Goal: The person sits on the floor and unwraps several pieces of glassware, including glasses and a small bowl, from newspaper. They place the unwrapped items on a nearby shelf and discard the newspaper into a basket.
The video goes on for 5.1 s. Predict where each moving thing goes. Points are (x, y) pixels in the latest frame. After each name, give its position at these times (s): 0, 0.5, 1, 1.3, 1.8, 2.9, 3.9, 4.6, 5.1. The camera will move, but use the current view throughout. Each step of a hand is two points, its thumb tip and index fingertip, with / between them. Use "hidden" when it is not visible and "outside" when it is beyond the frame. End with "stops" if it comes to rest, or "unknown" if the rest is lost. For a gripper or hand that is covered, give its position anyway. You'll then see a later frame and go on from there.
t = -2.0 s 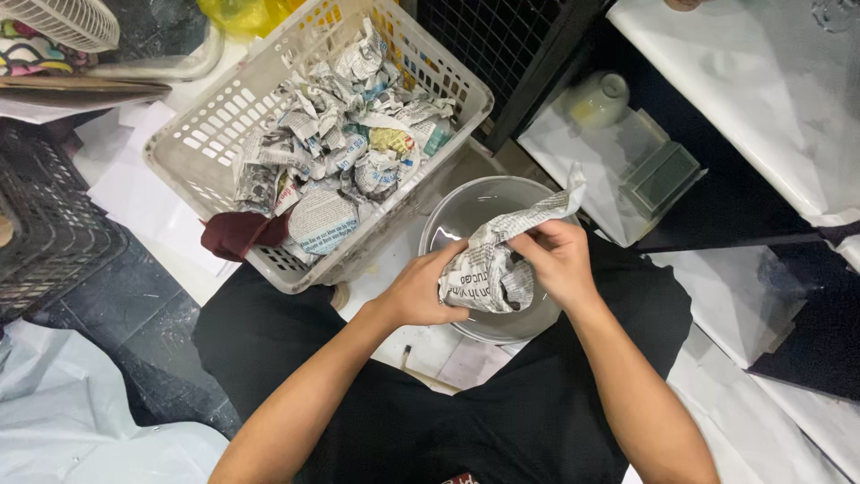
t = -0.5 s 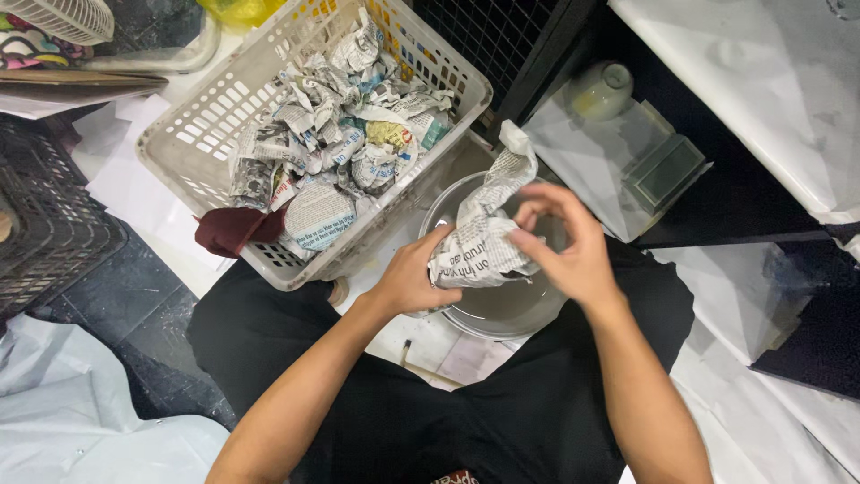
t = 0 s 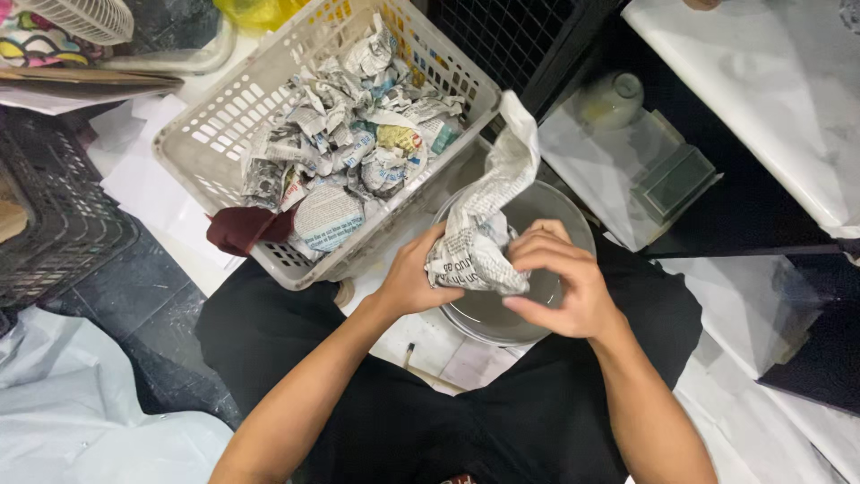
crumpled newspaper sheet: (484, 231) (505, 250) (497, 264) (478, 254) (502, 286) (486, 254) (455, 225) (478, 196) (425, 211)
left hand: (461, 291)/(454, 223) (463, 308)/(474, 251) (464, 316)/(474, 260) (468, 306)/(470, 253) (472, 339)/(493, 286) (473, 313)/(477, 238) (468, 270)/(451, 214) (426, 217)/(411, 194) (384, 217)/(400, 197)
right hand: (512, 299)/(511, 270) (503, 259)/(505, 245) (490, 263)/(490, 250) (524, 276)/(513, 238) (519, 269)/(505, 247) (552, 242)/(566, 226) (474, 266)/(499, 204) (544, 205)/(493, 206) (527, 220)/(492, 221)

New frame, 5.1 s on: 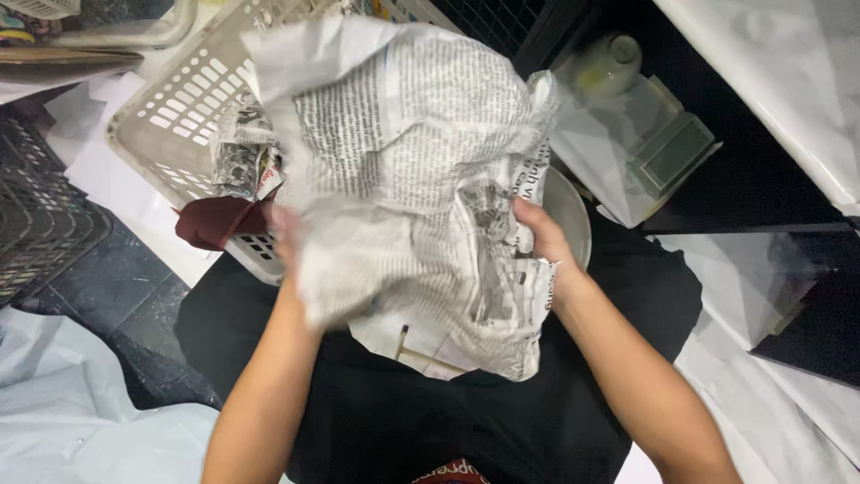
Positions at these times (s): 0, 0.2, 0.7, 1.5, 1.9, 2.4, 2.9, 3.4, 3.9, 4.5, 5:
crumpled newspaper sheet: (410, 195) (390, 218) (382, 257) (371, 239) (387, 211) (476, 156) (422, 118) (420, 98) (415, 117) (417, 120) (421, 131)
tall clear drinking glass: hidden hidden hidden hidden hidden (368, 201) (355, 192) (395, 195) (468, 187) (529, 203) outside
left hand: (365, 204)/(384, 180) (360, 230)/(382, 204) (367, 264)/(392, 237) (382, 280)/(404, 254) (410, 236)/(416, 210) (363, 199)/(378, 183) (376, 197)/(368, 166) (394, 205)/(405, 183) (344, 174)/(358, 163) (386, 189)/(383, 170) (455, 236)/(449, 211)
right hand: (519, 200)/(483, 202) (494, 198)/(469, 198) (475, 204)/(437, 207) (393, 362)/(353, 275) (462, 261)/(457, 244) (542, 185)/(537, 178) (456, 231)/(497, 176) (413, 254)/(426, 189) (449, 234)/(469, 175) (498, 243)/(518, 176) outside

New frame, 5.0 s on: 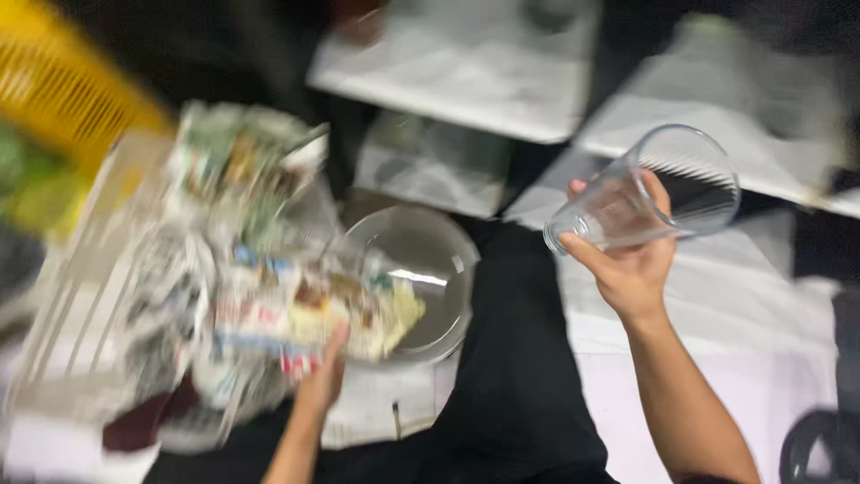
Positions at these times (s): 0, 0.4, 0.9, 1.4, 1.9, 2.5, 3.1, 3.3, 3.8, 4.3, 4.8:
crumpled newspaper sheet: (275, 262) (411, 305) (564, 257) (567, 260) (459, 269) (304, 267) (322, 242) (312, 268) (315, 303) (303, 294) (315, 306)
tall clear drinking glass: (645, 199) outside (851, 80) (831, 77) (803, 79) hidden hidden hidden hidden hidden hidden
left hand: (341, 327)/(334, 308) (473, 358)/(464, 336) (639, 312)/(630, 297) (619, 292)/(603, 259) (474, 307)/(451, 263) (311, 346)/(288, 315) (271, 314)/(271, 308) (232, 311)/(237, 311) (262, 348)/(164, 296) (271, 343)/(245, 319) (274, 359)/(263, 354)
right hand: (564, 241)/(630, 170) (751, 154)/outside (744, 109)/(859, 98) (756, 102)/(833, 86) (648, 233)/(668, 204) (400, 297)/(390, 272) (397, 245)/(397, 233) (393, 268)/(375, 209) (383, 258)/(369, 217) (407, 259)/(389, 245) (416, 234)/(402, 216)

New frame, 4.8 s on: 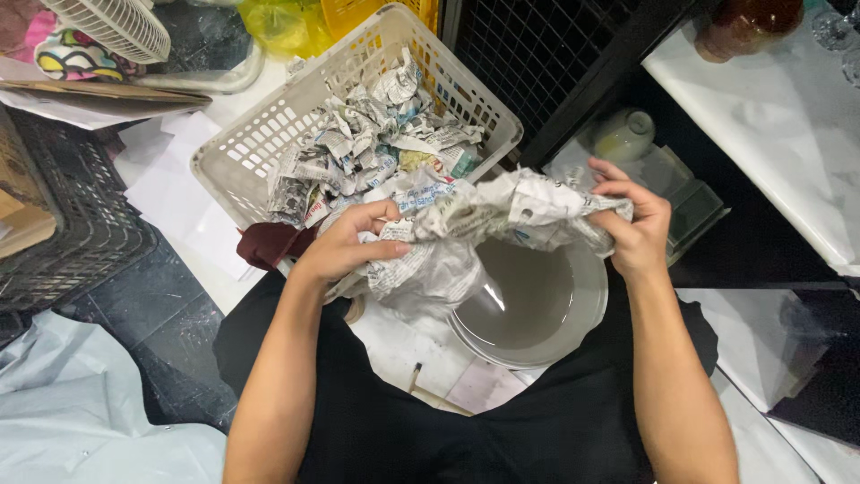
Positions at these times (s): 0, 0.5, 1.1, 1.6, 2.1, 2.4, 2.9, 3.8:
crumpled newspaper sheet: (464, 226) (481, 165) (490, 200) (515, 214) (471, 270) (449, 255) (458, 226) (489, 271)
left hand: (406, 250)/(396, 239) (439, 231)/(427, 212) (451, 245)/(446, 207) (442, 265)/(469, 252) (418, 258)/(438, 236) (410, 220)/(414, 187) (442, 243)/(437, 204) (444, 269)/(461, 241)
right hand: (592, 217)/(594, 192) (554, 220)/(563, 198) (495, 253)/(501, 223) (575, 180)/(575, 173) (524, 272)/(513, 220) (492, 289)/(481, 272) (481, 262)/(477, 239) (522, 266)/(518, 251)

